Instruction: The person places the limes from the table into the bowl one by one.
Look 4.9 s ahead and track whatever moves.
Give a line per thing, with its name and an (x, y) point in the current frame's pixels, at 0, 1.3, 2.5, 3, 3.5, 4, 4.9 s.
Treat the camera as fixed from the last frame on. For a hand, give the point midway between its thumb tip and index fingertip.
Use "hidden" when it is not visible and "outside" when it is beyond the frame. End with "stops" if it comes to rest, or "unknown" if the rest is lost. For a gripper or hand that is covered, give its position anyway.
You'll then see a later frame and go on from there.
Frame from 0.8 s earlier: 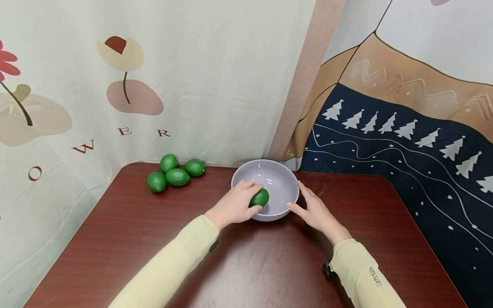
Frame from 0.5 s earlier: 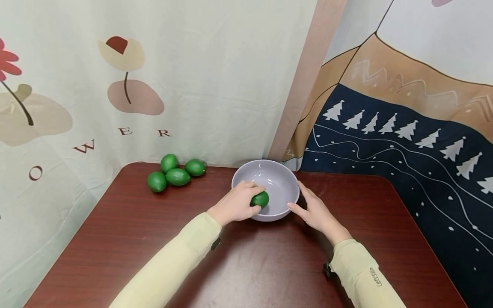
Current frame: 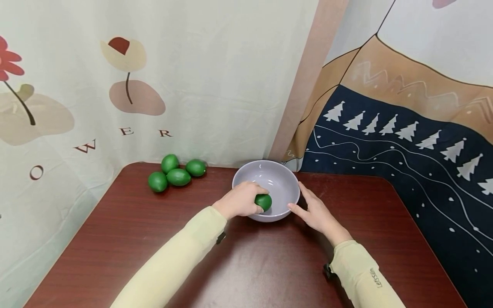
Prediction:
left hand: (258, 204) (259, 209) (256, 206) (255, 204) (252, 203) (247, 200) (234, 195)

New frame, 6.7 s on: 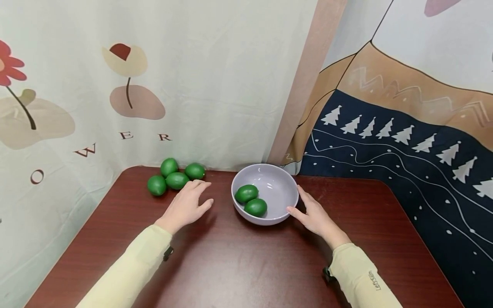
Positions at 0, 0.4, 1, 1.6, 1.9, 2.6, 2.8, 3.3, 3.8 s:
left hand: (204, 192) (197, 191) (187, 191) (177, 191) (173, 190) (165, 187) (164, 187) (159, 186) (153, 185)

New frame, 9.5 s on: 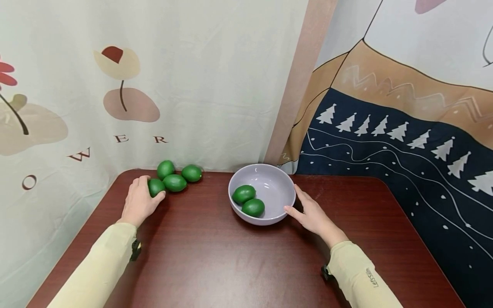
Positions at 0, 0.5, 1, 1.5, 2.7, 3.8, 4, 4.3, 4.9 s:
green lime: (156, 187) (156, 187) (157, 186) (160, 184) (170, 181) (182, 178) (186, 177) (191, 177) (202, 177)
left hand: (148, 185) (149, 185) (149, 184) (153, 182) (161, 178) (176, 175) (180, 175) (185, 175) (197, 175)

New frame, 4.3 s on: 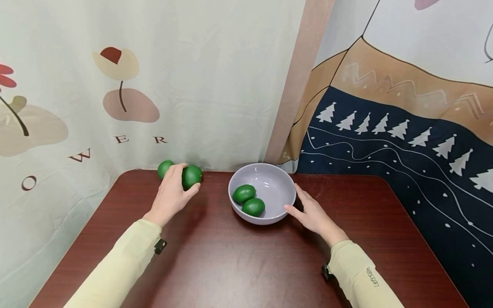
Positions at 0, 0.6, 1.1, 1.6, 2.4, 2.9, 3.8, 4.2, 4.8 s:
green lime: (191, 177) (202, 176) (210, 177) (216, 176) (226, 178) (234, 182) (245, 186) (250, 190) (255, 196)
left hand: (185, 175) (197, 175) (206, 175) (212, 176) (221, 178) (230, 181) (241, 186) (246, 189) (251, 195)

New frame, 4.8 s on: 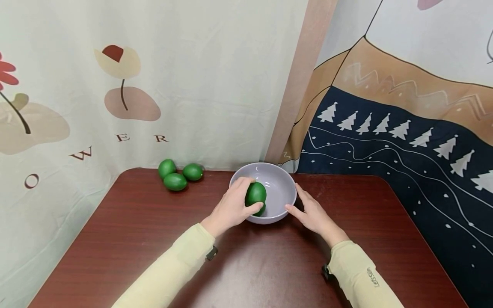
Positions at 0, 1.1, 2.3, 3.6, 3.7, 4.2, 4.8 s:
green lime: (256, 195) (263, 202) (267, 204) stops
left hand: (252, 194) (261, 202) (266, 203) stops

